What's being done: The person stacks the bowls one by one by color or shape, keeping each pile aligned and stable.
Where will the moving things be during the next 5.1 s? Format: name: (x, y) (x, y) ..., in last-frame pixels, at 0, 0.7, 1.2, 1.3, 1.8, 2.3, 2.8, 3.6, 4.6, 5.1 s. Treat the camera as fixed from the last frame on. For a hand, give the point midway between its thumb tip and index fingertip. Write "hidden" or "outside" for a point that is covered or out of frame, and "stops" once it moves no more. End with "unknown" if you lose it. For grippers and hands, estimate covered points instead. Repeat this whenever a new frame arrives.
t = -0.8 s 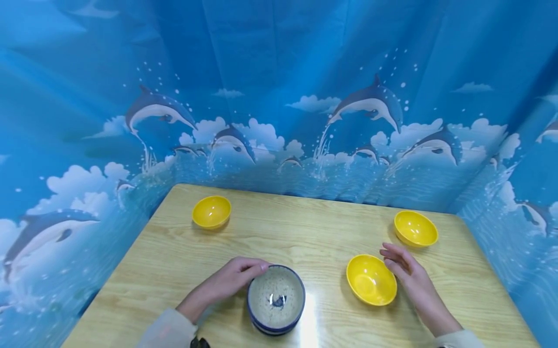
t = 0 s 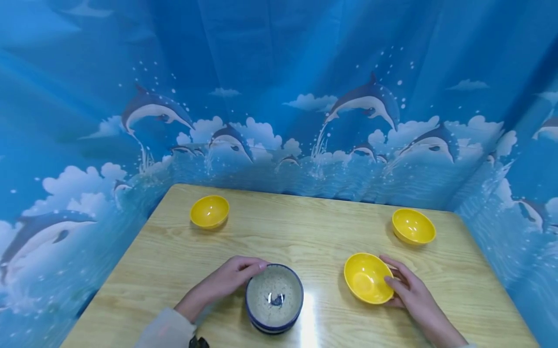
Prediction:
yellow bowl: (369, 278) (366, 294) (364, 305) (363, 306) stops
left hand: (268, 265) (268, 265) (268, 265) (268, 265) (267, 265) (267, 265) (264, 262) (226, 232) (190, 210) (191, 211)
right hand: (383, 266) (380, 281) (376, 289) stops

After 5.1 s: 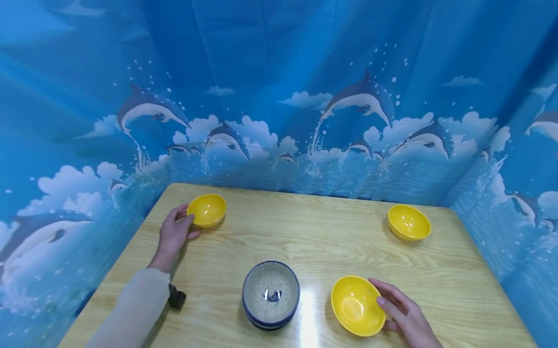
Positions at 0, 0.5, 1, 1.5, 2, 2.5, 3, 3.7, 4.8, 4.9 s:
yellow bowl: (207, 211) (209, 212) (225, 214) (246, 220) (268, 229) (283, 234) (297, 241) (320, 257) (345, 282) (347, 284)
left hand: (188, 210) (191, 211) (208, 209) (230, 211) (253, 216) (269, 220) (284, 224) (308, 237) (333, 259) (335, 262)

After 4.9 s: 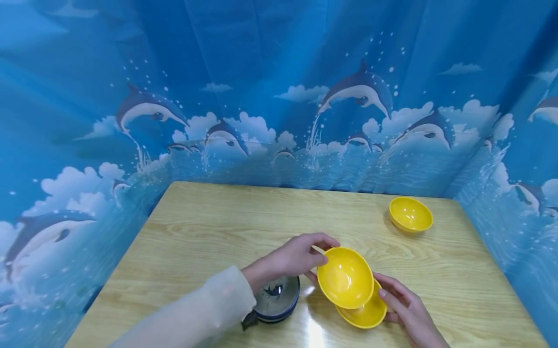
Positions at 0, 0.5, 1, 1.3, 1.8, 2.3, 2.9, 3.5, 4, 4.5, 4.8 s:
yellow bowl: (345, 277) (352, 288) (357, 293) stops
left hand: (333, 256) (342, 265) (348, 271) (345, 273) (343, 275) (328, 269) (330, 274) (341, 283) (344, 277) (342, 278) (346, 275)
right hand: (374, 279) (375, 280) (377, 282) (377, 281) (378, 282) (379, 282) (383, 278) (403, 262) (419, 244) (430, 228) (431, 224)

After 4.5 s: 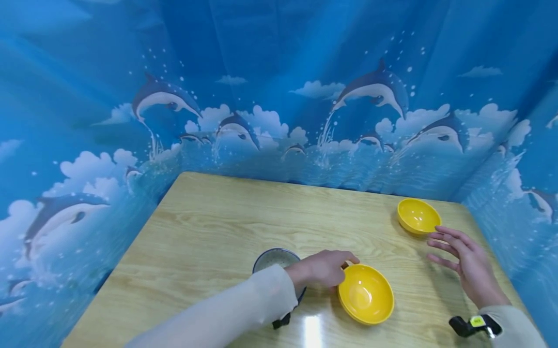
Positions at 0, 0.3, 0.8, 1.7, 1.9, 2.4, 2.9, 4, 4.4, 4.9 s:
yellow bowl: (419, 217) (419, 217) (419, 217) (418, 216) (418, 218) (416, 223) (416, 231) (406, 261) (399, 272) (391, 278)
right hand: (440, 230) (440, 226) (446, 222) (439, 220) (440, 221) (437, 223) (436, 227) (420, 250) (411, 257) (404, 259)

